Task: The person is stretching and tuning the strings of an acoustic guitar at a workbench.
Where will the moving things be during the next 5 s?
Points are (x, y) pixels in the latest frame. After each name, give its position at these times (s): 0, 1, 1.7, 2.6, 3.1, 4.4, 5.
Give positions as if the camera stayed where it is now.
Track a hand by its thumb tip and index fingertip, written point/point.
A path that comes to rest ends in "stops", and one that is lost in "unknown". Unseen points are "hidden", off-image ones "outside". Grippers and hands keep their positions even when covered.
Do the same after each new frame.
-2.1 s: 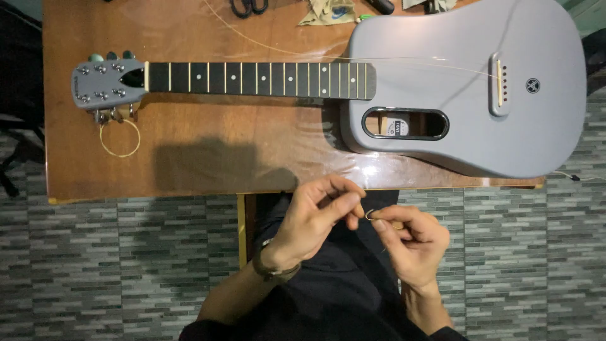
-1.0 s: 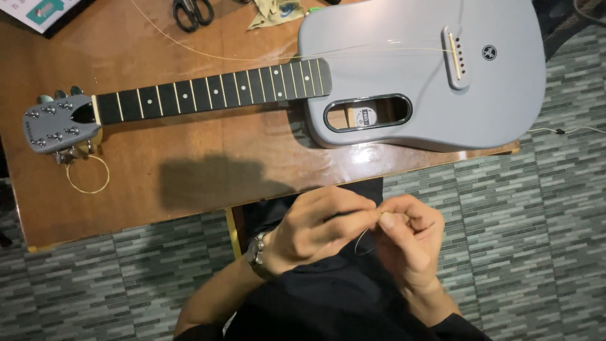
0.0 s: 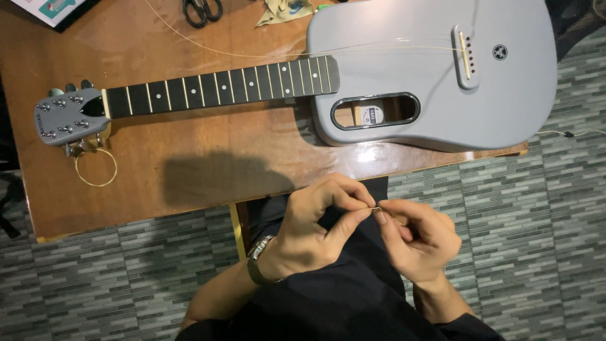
thin bronze guitar string: (375, 208) (376, 214) (371, 217) (385, 232) (384, 209) (375, 218) (374, 209)
left hand: (365, 210)/(361, 212) (358, 214)/(350, 220) (356, 211)/(350, 219) (373, 211)/(385, 208) (364, 208)/(380, 205) (364, 212)/(368, 210) (365, 209)/(364, 201)
right hand: (378, 210)/(384, 204) (386, 211)/(387, 212) (380, 224)/(382, 209) (394, 214)/(392, 213) (390, 213)/(393, 209) (380, 212)/(375, 212) (381, 211)/(380, 207)

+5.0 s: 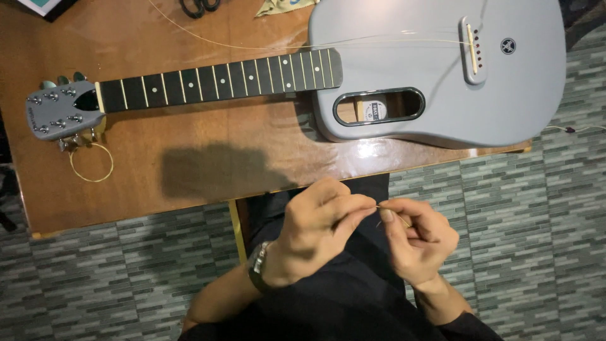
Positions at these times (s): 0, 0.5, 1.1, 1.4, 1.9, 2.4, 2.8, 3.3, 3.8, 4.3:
thin bronze guitar string: (379, 207) (380, 214) (387, 210) (380, 211) (378, 255) (364, 190) (366, 187) (373, 189) (365, 208) (371, 212)
left hand: (371, 208)/(369, 200) (374, 218)/(370, 214) (376, 216)/(385, 216) (366, 207)/(374, 206) (378, 210)/(375, 174) (361, 189)/(363, 184) (360, 187)/(367, 185) (364, 195)/(369, 196) (363, 207)/(359, 213) (362, 211)/(358, 217)
right hand: (385, 209)/(385, 205) (390, 216)/(397, 215) (398, 210)/(395, 208) (390, 215)/(389, 211) (377, 193)/(370, 195) (359, 198)/(356, 188) (368, 188)/(367, 186) (378, 179)/(375, 178) (370, 213)/(365, 214) (380, 209)/(363, 203)

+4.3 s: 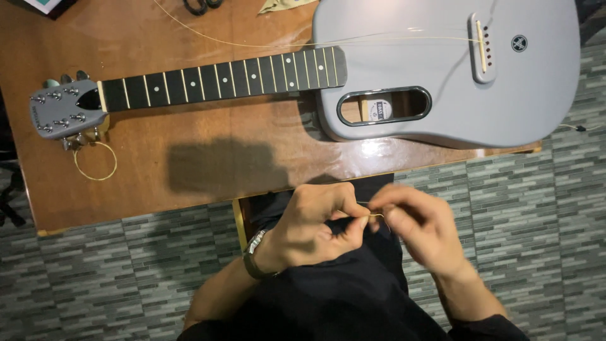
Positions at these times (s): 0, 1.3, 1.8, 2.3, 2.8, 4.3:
thin bronze guitar string: (375, 214) (369, 204) (367, 198) (369, 202) (369, 204) (379, 199)
left hand: (365, 213)/(361, 220) (351, 195)/(351, 198) (359, 200)/(356, 203) (350, 194)/(348, 197) (358, 203)/(358, 203) (362, 200)/(366, 200)
right hand: (384, 210)/(366, 204) (359, 213)/(376, 189) (386, 192)/(378, 196) (386, 202)/(380, 185) (381, 203)/(377, 213) (389, 190)/(392, 191)

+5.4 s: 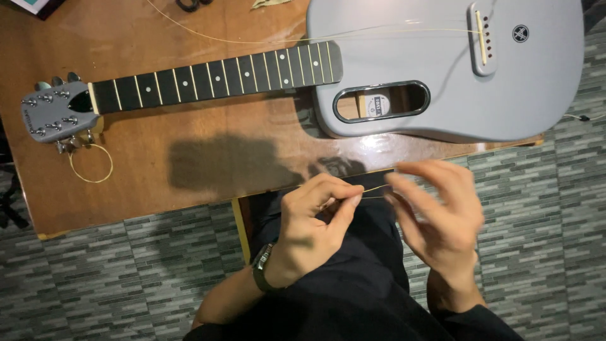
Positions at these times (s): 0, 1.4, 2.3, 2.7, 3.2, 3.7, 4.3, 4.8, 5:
thin bronze guitar string: (375, 189) (382, 197) (382, 205) (384, 214) (340, 210) (355, 197) (317, 191) (347, 213) (352, 200)
left hand: (357, 195)/(362, 193) (375, 202)/(380, 207) (368, 208)/(369, 218) (369, 212)/(365, 221) (320, 168)/(326, 172) (349, 185)/(350, 183) (262, 163)/(277, 172) (335, 185)/(355, 208) (341, 183)/(349, 173)
right hand: (390, 194)/(393, 180) (385, 191)/(391, 187) (389, 213)/(390, 209) (395, 215)/(396, 216) (363, 202)/(360, 182) (357, 188)/(357, 184) (387, 199)/(379, 185) (365, 181)/(361, 184) (365, 176)/(362, 174)

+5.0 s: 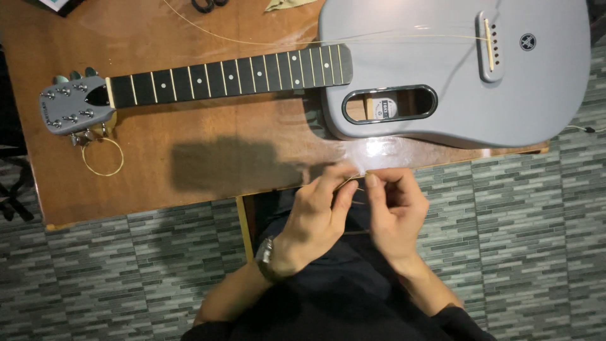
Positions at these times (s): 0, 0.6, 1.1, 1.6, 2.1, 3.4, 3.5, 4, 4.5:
thin bronze guitar string: (359, 197) (357, 204) (358, 206) (361, 187) (351, 202) (361, 192) (365, 189) (353, 186) (341, 156)
left hand: (350, 179)/(358, 170) (348, 178)/(355, 184) (354, 177)/(362, 185) (355, 175)/(355, 173) (351, 177)/(356, 184) (353, 175)/(357, 179) (360, 178)/(362, 183) (333, 155)/(340, 159) (316, 163)/(324, 163)
right hand: (373, 174)/(370, 173) (369, 187)/(396, 157) (367, 179)/(369, 175) (365, 175)/(369, 164) (365, 187)/(356, 180) (382, 182)/(376, 185) (383, 180)/(372, 190) (367, 187)/(355, 174) (380, 161)/(373, 169)

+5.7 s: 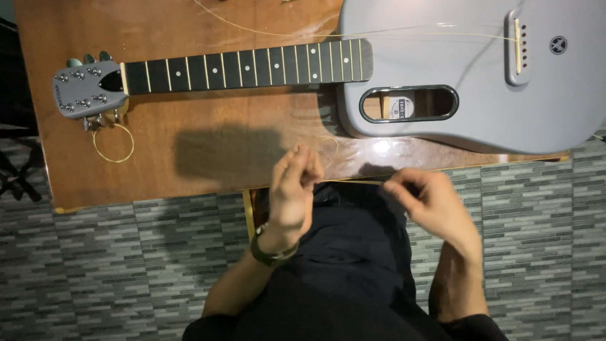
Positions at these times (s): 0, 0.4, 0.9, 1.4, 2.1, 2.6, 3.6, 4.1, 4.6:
thin bronze guitar string: (343, 177) (349, 151) (348, 163) (355, 182) (342, 160) (348, 166) (350, 161) (347, 152) (373, 157)
left hand: (302, 148)/(309, 170) (335, 158)/(353, 166) (323, 153)/(324, 178) (342, 166)/(339, 191) (304, 144)/(315, 162) (320, 162)/(324, 192) (311, 145)/(317, 176) (321, 167)/(334, 196) (369, 147)/(374, 138)
right hand: (387, 186)/(386, 192) (352, 175)/(350, 157) (377, 189)/(376, 167) (357, 173)/(353, 167) (351, 185)/(347, 186) (357, 176)/(354, 171) (396, 160)/(398, 160) (377, 159)/(385, 154) (370, 159)/(368, 153)

